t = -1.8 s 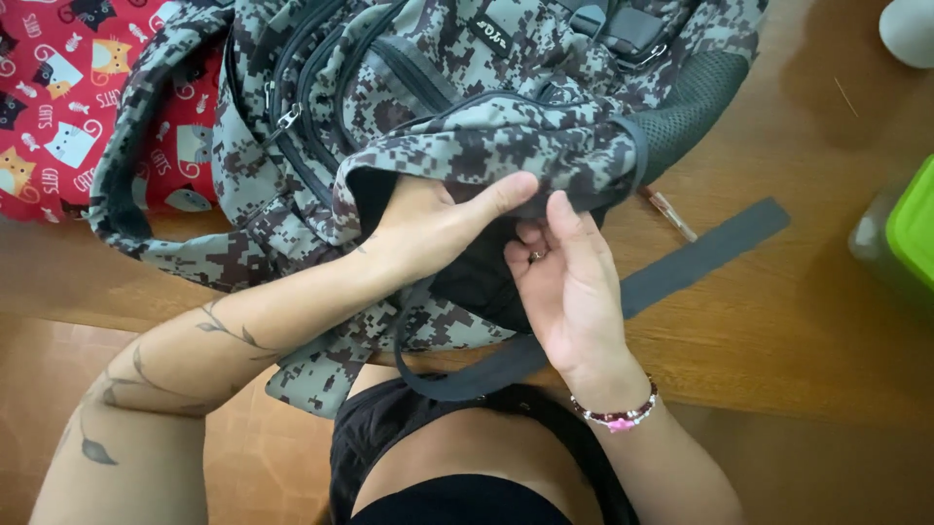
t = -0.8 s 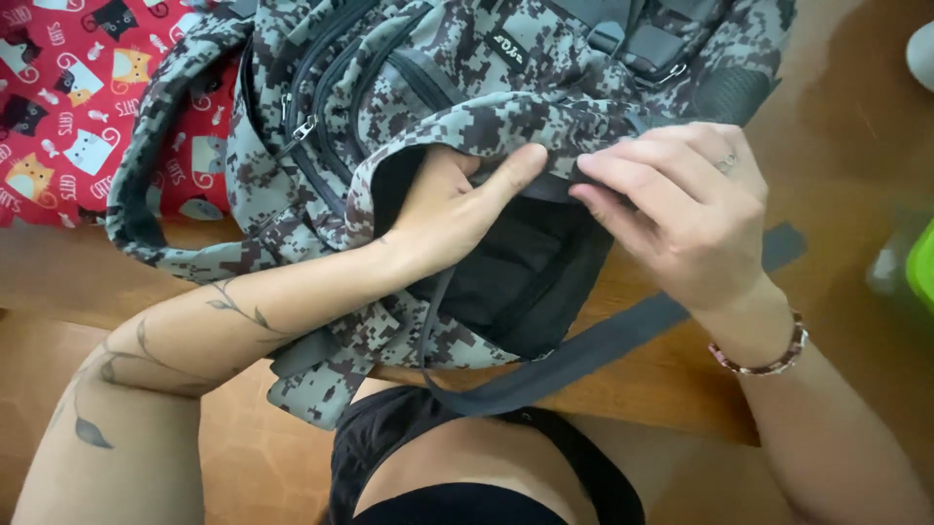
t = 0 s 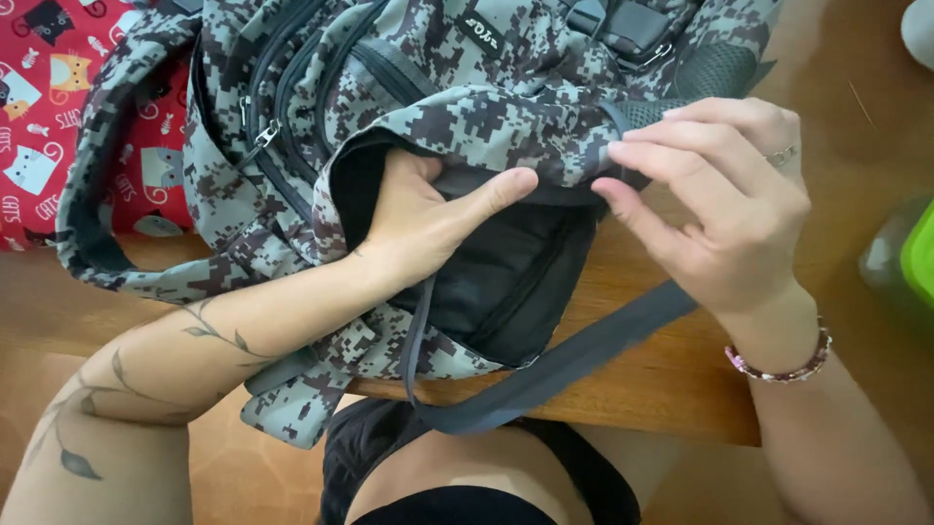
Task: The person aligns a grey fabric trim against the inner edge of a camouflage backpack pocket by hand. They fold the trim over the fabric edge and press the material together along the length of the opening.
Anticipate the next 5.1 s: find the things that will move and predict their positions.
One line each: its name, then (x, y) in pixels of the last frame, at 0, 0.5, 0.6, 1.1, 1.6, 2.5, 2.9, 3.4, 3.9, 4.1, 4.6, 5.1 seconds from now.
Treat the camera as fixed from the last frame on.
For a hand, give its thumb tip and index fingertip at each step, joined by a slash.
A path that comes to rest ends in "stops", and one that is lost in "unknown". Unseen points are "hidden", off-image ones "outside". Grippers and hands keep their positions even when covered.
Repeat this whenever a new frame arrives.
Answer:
left hand: (529, 175)/(511, 150) (529, 204)/(511, 205) (530, 204)/(514, 203) (531, 213)/(517, 214) (532, 216)/(529, 198) (525, 196)/(522, 192) (521, 193)/(511, 204) (525, 198)/(455, 237) (521, 196)/(520, 198) (519, 194)/(519, 188) (556, 275)/(592, 228) (553, 229)/(587, 168)
right hand: (597, 168)/(617, 150) (604, 174)/(598, 164) (614, 161)/(607, 161) (643, 154)/(615, 188) (572, 184)/(576, 186) (581, 188)/(616, 179) (635, 160)/(638, 171) (638, 154)/(623, 151) (612, 180)/(610, 179) (606, 176)/(611, 178) (611, 172)/(604, 181) (636, 154)/(609, 158)

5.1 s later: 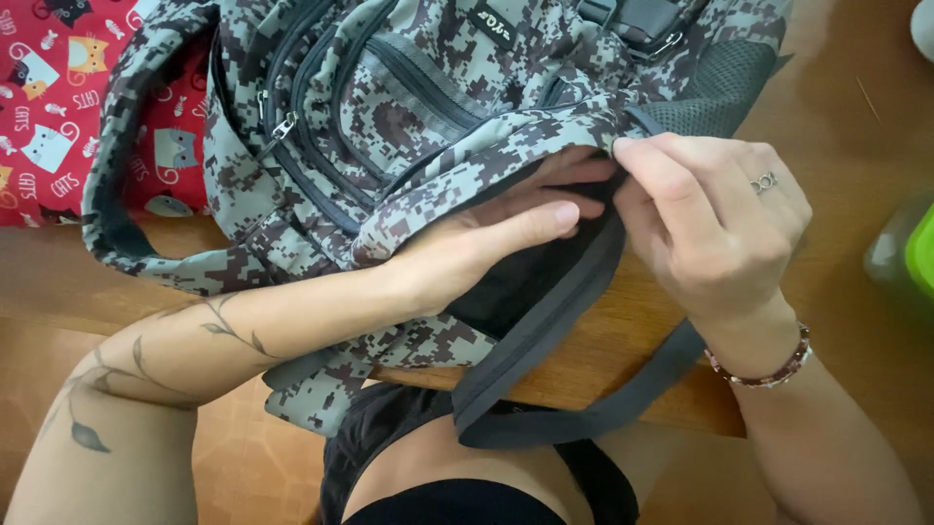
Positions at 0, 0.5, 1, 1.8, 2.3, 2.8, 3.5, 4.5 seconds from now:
long grey zipper trim strip: (470, 417) (470, 421) (490, 424) (481, 433) (487, 426) (483, 424) (484, 420) (498, 417)
left hand: (568, 215)/(601, 157) (575, 138)/(605, 134) (607, 150)/(640, 146) (608, 168)/(615, 163) (609, 179)/(615, 182) (600, 167)/(612, 183) (602, 183)/(602, 167) (567, 204)/(573, 176)
right hand: (651, 140)/(624, 144) (648, 197)/(634, 209) (668, 192)/(640, 181) (644, 177)/(660, 195) (642, 165)/(655, 156) (644, 160)/(643, 154) (652, 172)/(649, 184) (639, 223)/(652, 239)

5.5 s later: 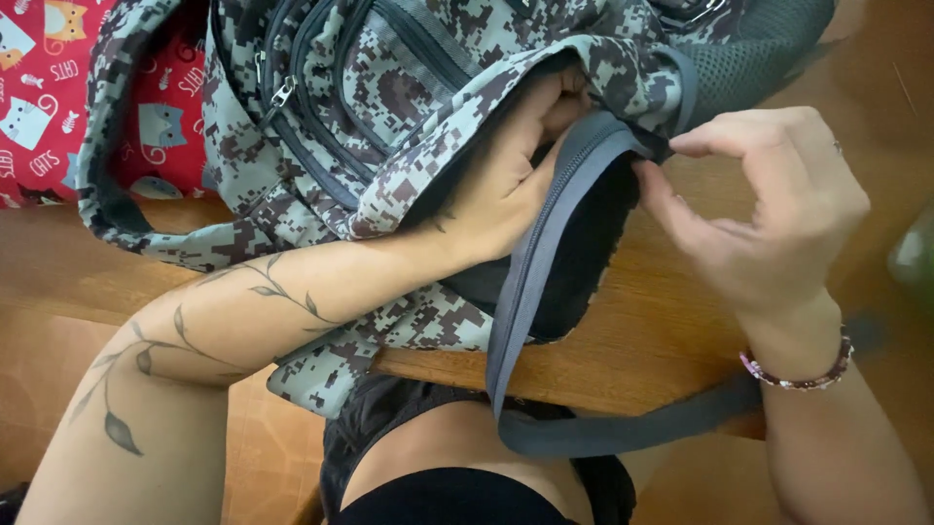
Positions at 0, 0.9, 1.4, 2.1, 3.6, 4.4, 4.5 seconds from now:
long grey zipper trim strip: (505, 408) (502, 413) (500, 413) (502, 412) (517, 395) (542, 388) (537, 387)
left hand: (582, 132)/(602, 90) (584, 127)/(605, 77) (578, 115)/(586, 73) (578, 112)/(586, 73) (584, 175)/(599, 100) (575, 97)/(577, 96) (596, 105)/(599, 80)
right hand: (637, 147)/(686, 140) (669, 131)/(712, 123) (674, 145)/(674, 137) (651, 160)/(657, 171) (613, 218)/(649, 144) (660, 64)/(693, 53) (653, 62)/(683, 58)

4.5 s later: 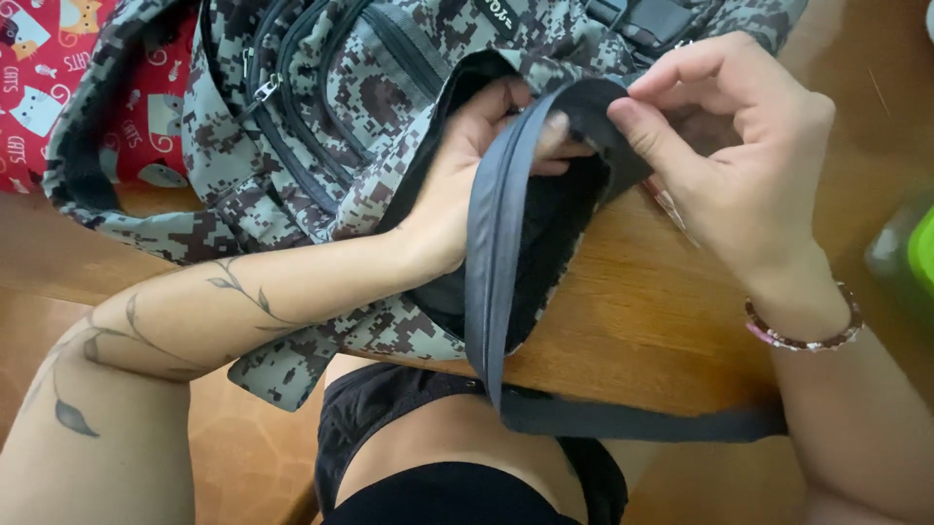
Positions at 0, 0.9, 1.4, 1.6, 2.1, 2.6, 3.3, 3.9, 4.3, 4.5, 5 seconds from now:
long grey zipper trim strip: (492, 391) (484, 383) (481, 380) (480, 378) (479, 375) (479, 372) (479, 374) stops
left hand: (560, 126)/(566, 105) (573, 172)/(566, 115) (568, 174)/(559, 126) (567, 178)/(561, 124) (568, 183)/(553, 145) (568, 184)/(558, 147) (571, 180)/(573, 144) (567, 193)/(555, 165) (569, 195)/(552, 145) (567, 192)/(553, 145) (572, 192)/(559, 175)
right hand: (615, 93)/(641, 92) (603, 161)/(616, 150) (595, 154)/(605, 159) (599, 161)/(606, 163) (599, 168)/(607, 174) (596, 171)/(612, 172) (592, 175)/(605, 156) (593, 178)/(620, 171) (591, 176)/(612, 165) (592, 177)/(612, 163) (605, 170)/(619, 173)

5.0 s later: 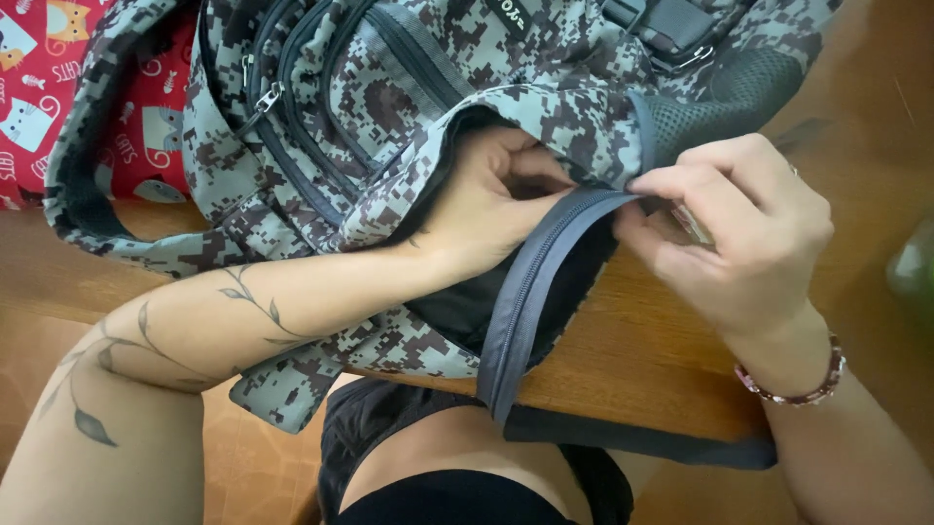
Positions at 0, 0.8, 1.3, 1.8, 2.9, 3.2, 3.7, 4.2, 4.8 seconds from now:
left hand: (592, 201)/(578, 183) (596, 187)/(554, 200) (579, 179)/(506, 198) (579, 179)/(525, 199) (584, 174)/(575, 130) (605, 205)/(579, 167) (598, 186)/(578, 171) (600, 160)/(579, 172) (615, 314)/(624, 207)
right hand: (627, 176)/(643, 180) (601, 192)/(662, 186) (601, 198)/(670, 193) (635, 175)/(657, 186) (613, 182)/(638, 193) (617, 186)/(628, 185) (614, 186)/(628, 188) (633, 178)/(653, 201) (647, 158)/(643, 158)

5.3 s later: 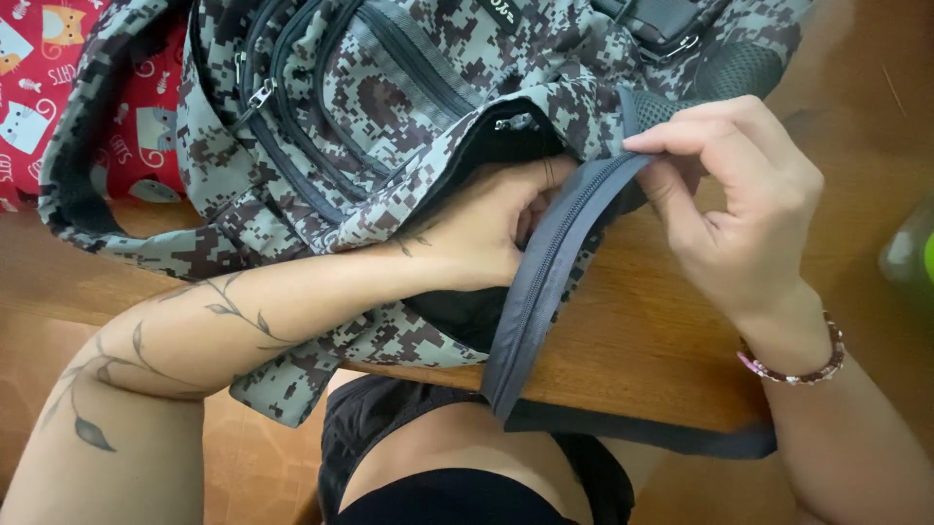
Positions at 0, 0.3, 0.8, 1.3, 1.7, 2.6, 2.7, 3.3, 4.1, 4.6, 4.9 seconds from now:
grey camouflage backpack: (407, 124) (407, 123) (406, 123) (402, 121) (403, 121) (399, 126) (400, 126) (401, 123) (408, 142) (408, 159) (408, 159)
long grey zipper trim strip: (501, 405) (501, 406) (500, 406) (517, 397) (520, 402) (509, 411) (511, 416) (508, 411) (505, 432) (573, 420) (562, 345)
left hand: (576, 270)/(606, 196) (572, 260)/(595, 230) (574, 240)/(607, 204) (584, 188)/(595, 187) (588, 196)/(590, 193) (578, 191)/(580, 191) (578, 191)/(580, 192) (589, 214)/(593, 179) (631, 228)/(632, 221) (636, 309)/(653, 323) (605, 276)/(618, 312)
right hand: (639, 141)/(639, 144) (636, 141)/(633, 142) (632, 148)/(623, 152) (625, 175)/(599, 192) (613, 178)/(597, 184) (614, 203)/(602, 201) (608, 203)/(603, 200) (634, 160)/(640, 178) (630, 221)/(642, 190) (790, 87)/(795, 88) outside

